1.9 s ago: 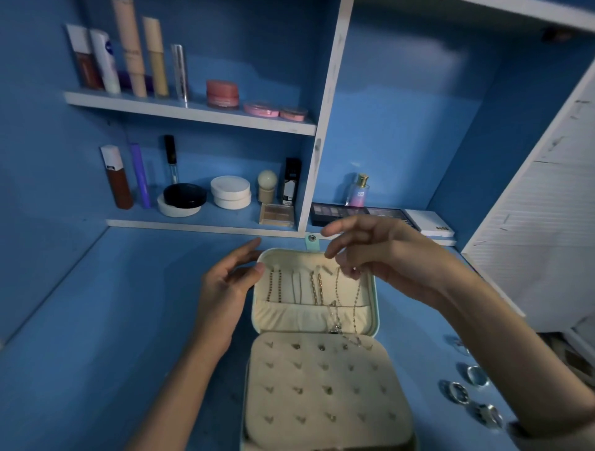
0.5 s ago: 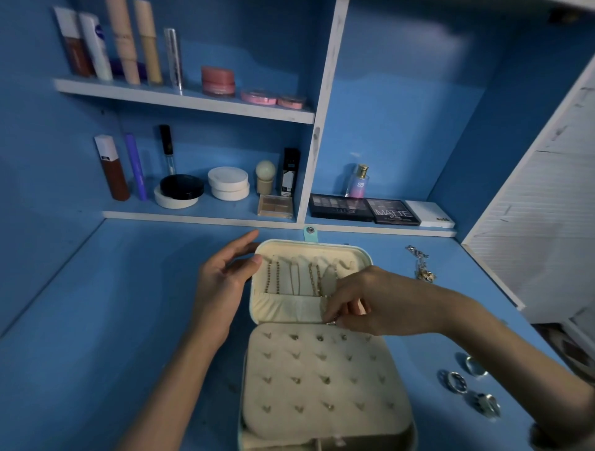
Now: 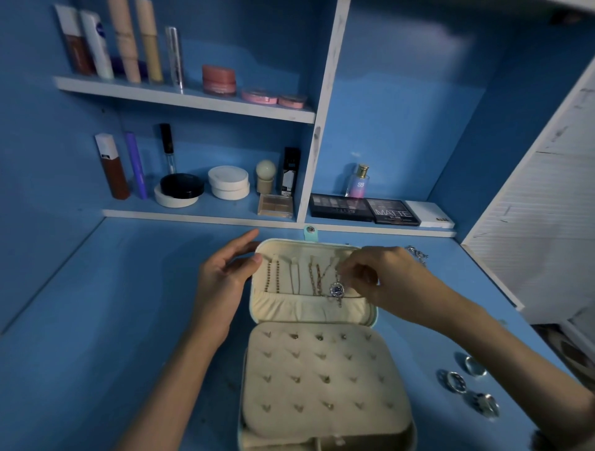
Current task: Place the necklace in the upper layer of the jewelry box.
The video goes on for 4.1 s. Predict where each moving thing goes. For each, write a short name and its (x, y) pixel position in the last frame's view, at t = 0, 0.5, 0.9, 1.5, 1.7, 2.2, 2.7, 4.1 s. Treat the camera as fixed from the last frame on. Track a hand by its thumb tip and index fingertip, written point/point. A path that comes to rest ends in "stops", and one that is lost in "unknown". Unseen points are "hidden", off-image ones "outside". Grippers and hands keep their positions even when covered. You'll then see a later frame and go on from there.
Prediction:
right hand: (348, 278)/(339, 279) (353, 301)/(349, 301) (331, 291)/(335, 284) (357, 284)/(338, 288) (357, 284)/(340, 288) (362, 294)/(342, 306) (360, 292)/(336, 302) (444, 254)/(438, 251)

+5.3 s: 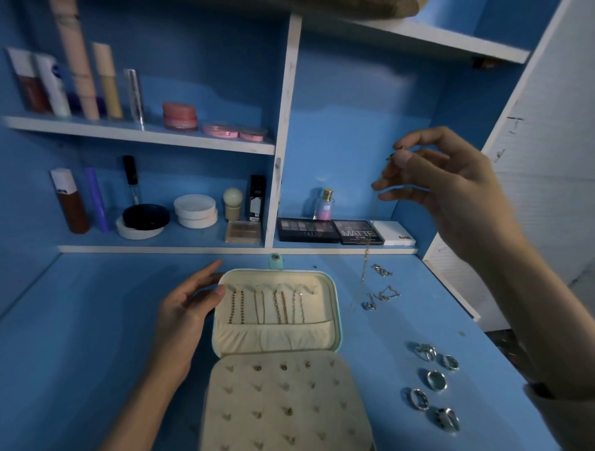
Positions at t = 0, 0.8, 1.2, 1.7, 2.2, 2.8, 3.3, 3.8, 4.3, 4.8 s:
gold chain necklace: (366, 260) (314, 299) (315, 301) (317, 304) (315, 315) stops
right hand: (399, 155)/(399, 150) (330, 219)/(329, 221) (340, 219)/(337, 222) (349, 237)/(347, 240) (316, 300)/(310, 303) (324, 342)/(336, 339) (328, 325)/(330, 323) (324, 329)/(331, 329) (328, 329)/(335, 329) (323, 329)/(320, 329)

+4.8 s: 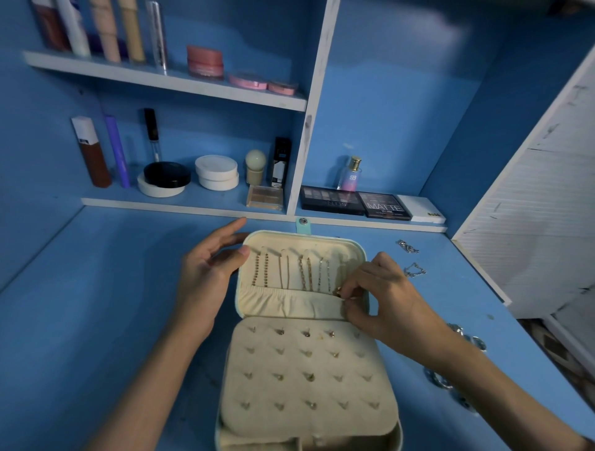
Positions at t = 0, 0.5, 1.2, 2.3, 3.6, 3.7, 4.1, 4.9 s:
thin silver necklace with charm: (414, 271) (414, 271) (414, 271) hidden (407, 255) (413, 247) (395, 184) (301, 268)
right hand: (348, 299)/(344, 299) (349, 301)/(356, 301) (352, 299)/(355, 299) (355, 288)/(354, 288) (434, 175)/(437, 180) (430, 159)/(436, 162) (436, 58)/(447, 57) (288, 146)/(285, 118)

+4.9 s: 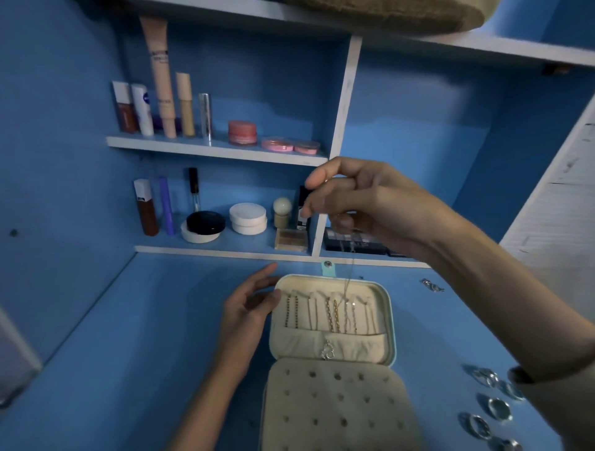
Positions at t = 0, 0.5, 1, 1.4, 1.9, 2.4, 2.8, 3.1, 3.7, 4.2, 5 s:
thin silver necklace with charm: (335, 321) (315, 337) (312, 342) (314, 337) (315, 339) (313, 338) (312, 338) (311, 337) (309, 341) (298, 325) (300, 327)
right hand: (316, 209)/(313, 188) (302, 258)/(291, 252) (298, 291)/(290, 288) (328, 279)/(318, 284) (317, 313)/(314, 315) (308, 307)/(316, 315) (313, 296)/(319, 301) (302, 281)/(303, 280) (326, 361)/(325, 354) (303, 304)/(298, 305) (304, 345)/(309, 337)

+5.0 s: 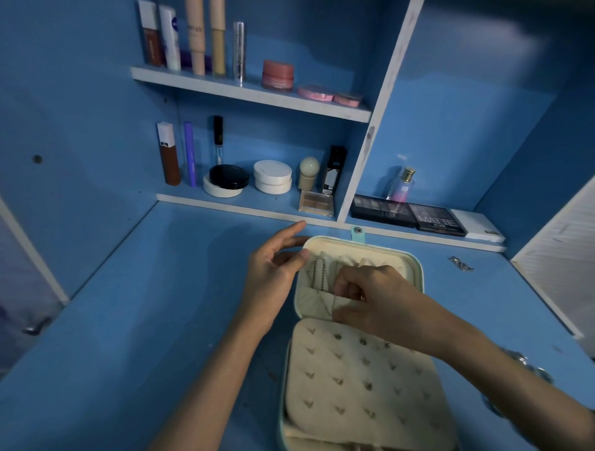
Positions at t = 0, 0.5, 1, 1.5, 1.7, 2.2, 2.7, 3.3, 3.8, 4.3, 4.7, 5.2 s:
thin silver necklace with charm: (327, 289) (321, 291) (319, 287) (324, 280) (324, 279) (322, 277) stops
silver necklace with heart pendant: (461, 264) (461, 264) (461, 264) (461, 264) (461, 264) (461, 264) (461, 265) (461, 265) (461, 258) (439, 243) (417, 236) (428, 269)
right hand: (331, 308)/(336, 300) (330, 306)/(319, 288) (332, 306)/(335, 305) (332, 275)/(327, 274) (334, 290)/(323, 293) (333, 300)/(320, 301) (436, 232)/(423, 231) (459, 264)/(455, 265) (478, 216)/(472, 202) (459, 178)/(456, 158) (432, 198)/(420, 172) (451, 240)/(418, 226)

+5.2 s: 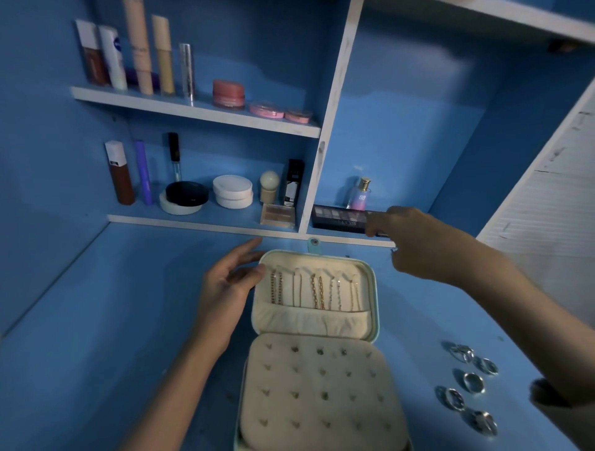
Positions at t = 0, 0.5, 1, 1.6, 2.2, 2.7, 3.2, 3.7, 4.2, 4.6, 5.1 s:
silver necklace with heart pendant: (374, 275) (387, 296) (392, 272) (304, 317) (300, 319) (300, 322) (297, 295) (298, 297) (298, 291) stops
right hand: (397, 246)/(369, 234) (419, 266)/(406, 269) (416, 206)/(396, 180) (300, 241)/(284, 228) (294, 261)/(266, 248) (299, 324)/(287, 320) (305, 301)/(310, 301) (312, 314)/(290, 292) (313, 315)/(299, 312) (312, 317)/(293, 309) (348, 272)/(335, 259)

